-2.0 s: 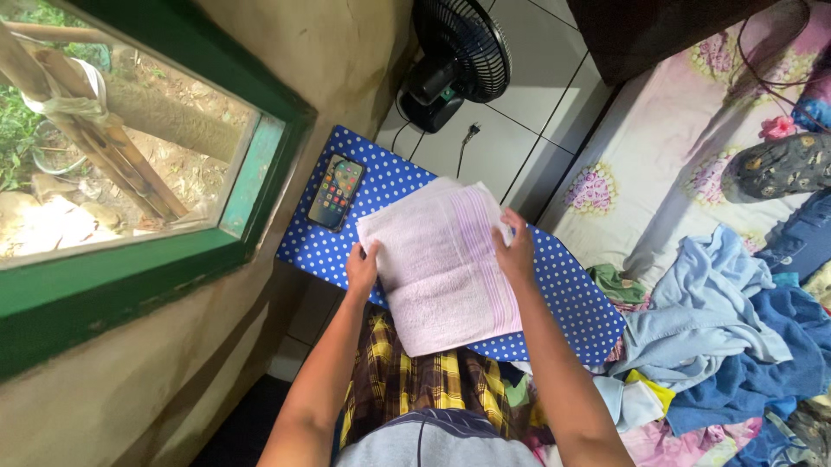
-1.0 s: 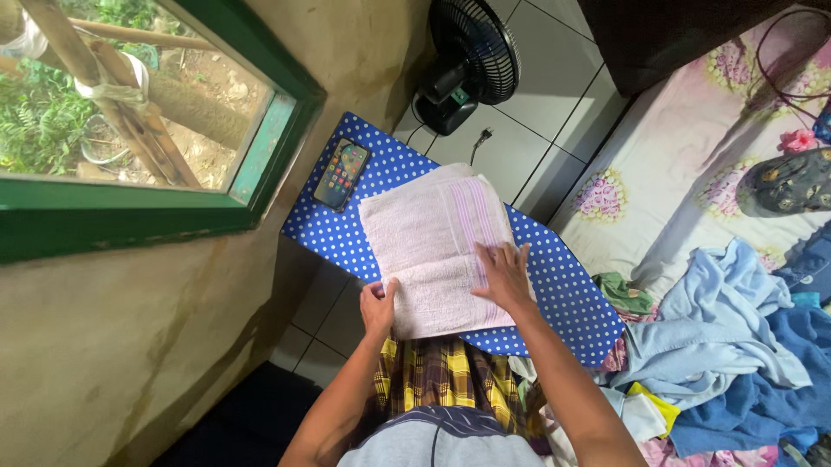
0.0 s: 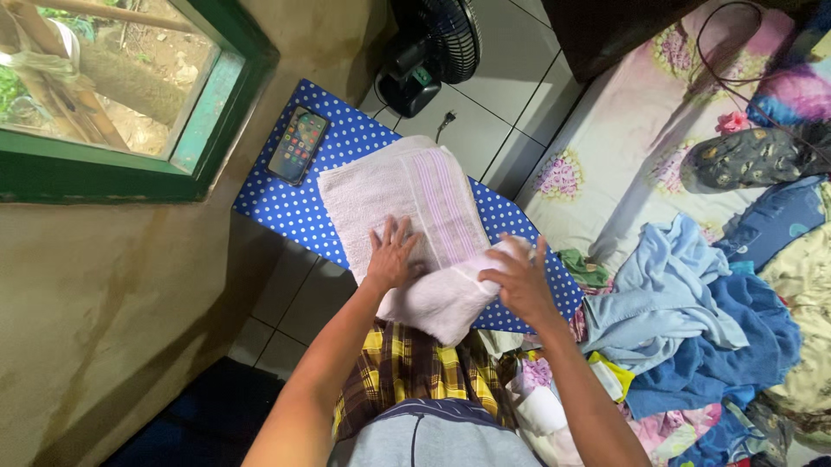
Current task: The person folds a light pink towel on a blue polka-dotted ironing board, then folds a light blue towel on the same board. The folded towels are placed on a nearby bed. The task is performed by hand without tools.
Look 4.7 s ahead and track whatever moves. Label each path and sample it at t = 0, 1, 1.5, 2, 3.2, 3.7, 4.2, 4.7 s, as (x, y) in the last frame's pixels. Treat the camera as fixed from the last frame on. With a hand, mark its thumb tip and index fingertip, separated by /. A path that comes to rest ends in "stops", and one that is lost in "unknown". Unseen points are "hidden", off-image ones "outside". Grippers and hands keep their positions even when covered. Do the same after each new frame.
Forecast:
light pink towel: (415, 233) (426, 240) (468, 242) (464, 244) (475, 249) (468, 245) (441, 235) (436, 232)
left hand: (419, 266)/(417, 233) (432, 263)/(417, 226) (451, 267)/(433, 233) (418, 269)/(406, 224) (397, 260)/(370, 218) (353, 227)/(336, 228) (318, 219)/(291, 202) (349, 165)/(332, 141)
right hand: (507, 285)/(483, 279) (499, 277)/(501, 266) (561, 277)/(577, 277) (572, 304)/(530, 301) (558, 300)/(596, 301) (476, 272)/(502, 248) (446, 265)/(471, 240) (393, 186)/(397, 161)

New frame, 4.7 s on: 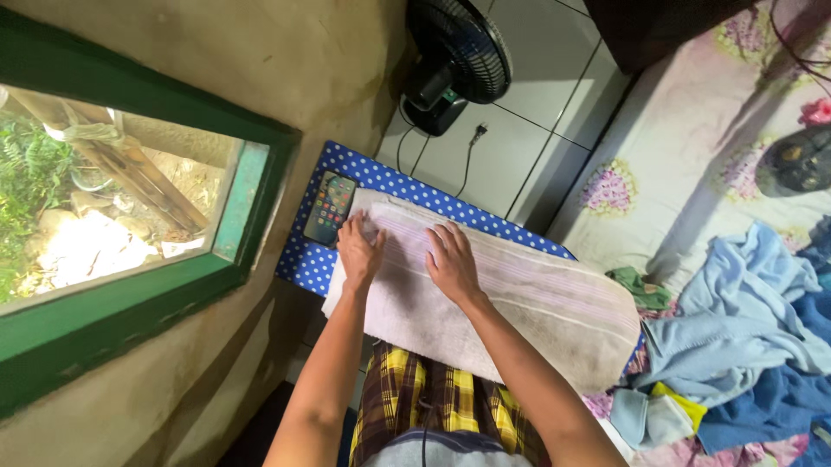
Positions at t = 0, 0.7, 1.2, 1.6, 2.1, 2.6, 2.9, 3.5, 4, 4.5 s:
light pink towel: (478, 296) (487, 280) (488, 285) (479, 295) (486, 304) (493, 308) stops
left hand: (383, 234)/(363, 213) (381, 210)/(377, 203) (393, 219)/(387, 209) (371, 247)/(368, 237) (361, 240)/(357, 232) (379, 230)/(369, 229) (383, 237)/(372, 231) (383, 234)/(377, 222) stops
right hand: (429, 254)/(430, 230) (408, 218)/(413, 201) (409, 233)/(415, 209) (486, 272)/(489, 256) (613, 335)/(619, 318) (617, 296)/(621, 293) (620, 308)/(630, 303) (619, 344)/(634, 338) (627, 346)/(625, 337) (627, 342)/(639, 341)

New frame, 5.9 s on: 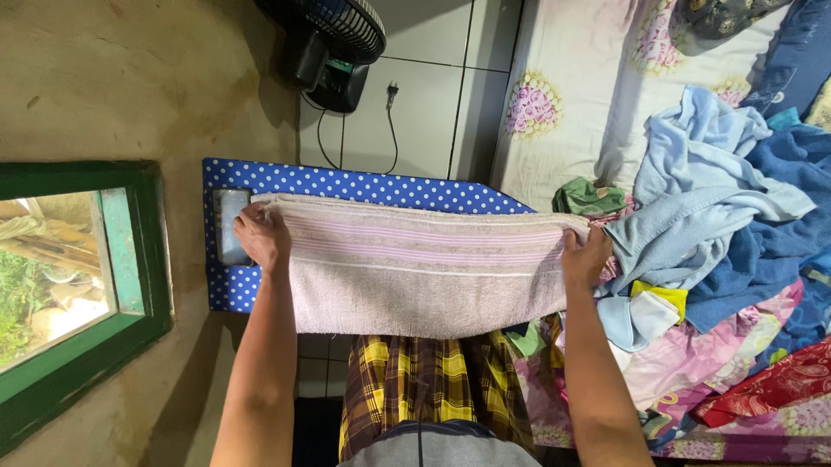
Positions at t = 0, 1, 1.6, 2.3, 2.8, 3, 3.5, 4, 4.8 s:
light pink towel: (418, 266) (421, 267) (423, 282) (388, 256) (383, 265) (382, 260) stops
left hand: (273, 214)/(257, 209) (459, 330)/(455, 302) (548, 386)/(508, 329) (455, 321)/(449, 304) (469, 303)/(438, 286) (461, 300)/(450, 283) (451, 306)/(442, 290) (440, 306)/(430, 301) (486, 321)/(471, 286)
right hand: (569, 233)/(589, 227) (556, 300)/(558, 296) (535, 304)/(535, 289) (480, 254)/(498, 235) (482, 230)/(459, 202) (486, 239)/(446, 225) (486, 229)/(465, 214) (463, 225)/(453, 193) (481, 225)/(491, 193)

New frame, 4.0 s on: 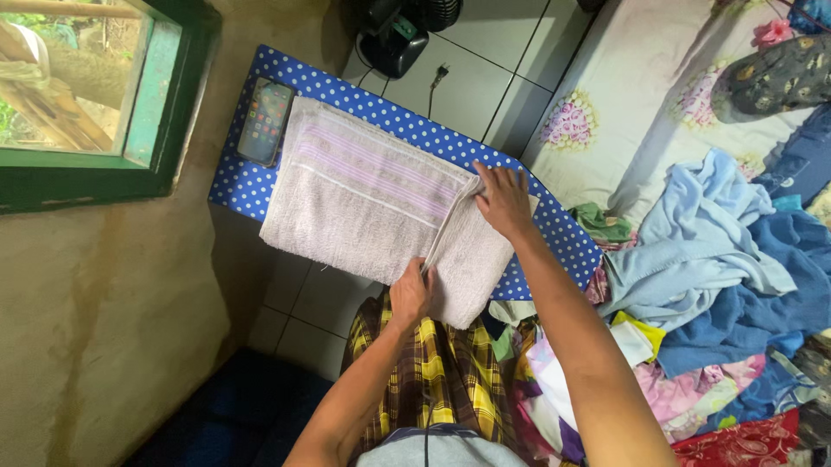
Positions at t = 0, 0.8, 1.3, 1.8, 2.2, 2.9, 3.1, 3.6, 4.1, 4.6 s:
light pink towel: (396, 208) (398, 208) (399, 209) (392, 210) (374, 213) (348, 209) (352, 205) (390, 211) (395, 207) (399, 214)
left hand: (432, 269)/(423, 263) (470, 298)/(467, 260) (472, 298)/(446, 255) (495, 323)/(452, 272) (425, 305)/(411, 270) (341, 256)/(334, 249) (342, 257)/(331, 250) (373, 267)/(359, 250) (429, 293)/(412, 271) (403, 289)/(404, 251)
right hand: (480, 197)/(482, 162) (494, 206)/(515, 178) (513, 231)/(523, 227) (494, 242)/(500, 230) (468, 208)/(467, 203) (404, 183)/(420, 178) (428, 187)/(451, 182) (457, 201)/(465, 189) (463, 199)/(474, 191) (449, 175)/(477, 154)

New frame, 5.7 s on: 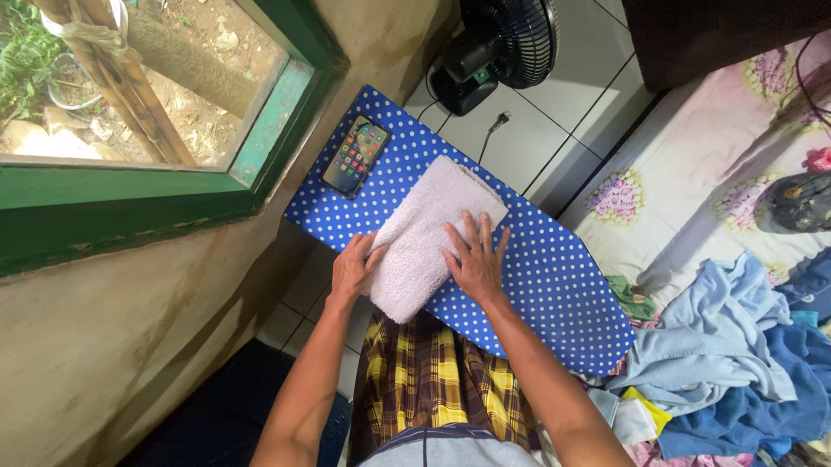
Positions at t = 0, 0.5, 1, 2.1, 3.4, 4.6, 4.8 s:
light pink towel: (431, 237) (427, 229) (415, 225) (419, 234) (399, 208) (414, 199) (410, 203)
left hand: (385, 248)/(378, 232) (424, 259)/(400, 229) (428, 267)/(399, 233) (384, 273)/(366, 276) (359, 260)/(351, 250) (425, 259)/(410, 212) (425, 272)/(404, 213)
right hand: (444, 253)/(446, 225) (420, 244)/(412, 221) (441, 211)/(437, 182) (404, 227)/(402, 194) (430, 168)/(451, 144) (419, 230)/(440, 200) (410, 234)/(444, 223)

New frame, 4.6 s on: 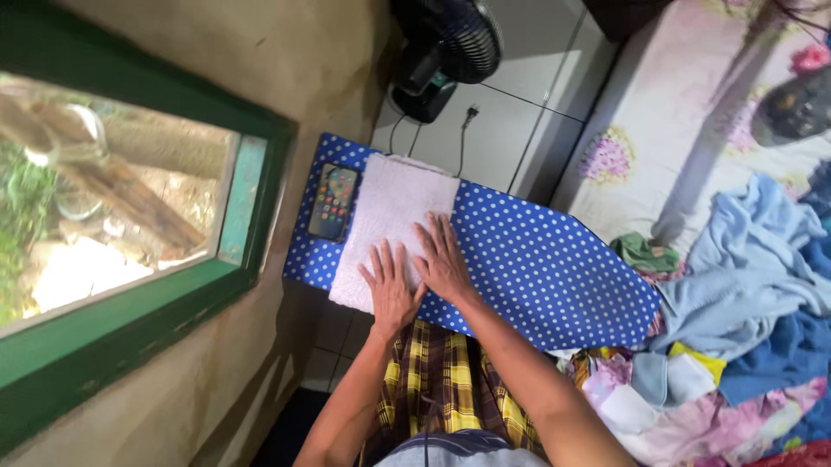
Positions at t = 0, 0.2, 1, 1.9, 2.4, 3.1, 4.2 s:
light pink towel: (393, 233) (392, 236) (463, 271) (570, 458) (519, 456) (551, 459) (572, 463)
left hand: (427, 281)/(397, 243) (432, 293)/(392, 245) (470, 312)/(446, 273) (580, 408)/(560, 389) (511, 419)/(497, 401) (541, 438)/(556, 425) (624, 396)/(626, 375)
right hand: (413, 255)/(422, 221) (407, 261)/(438, 238) (469, 288)/(483, 271) outside/(587, 457) outside/(540, 452) (540, 452)/(552, 450) (668, 357)/(698, 357)

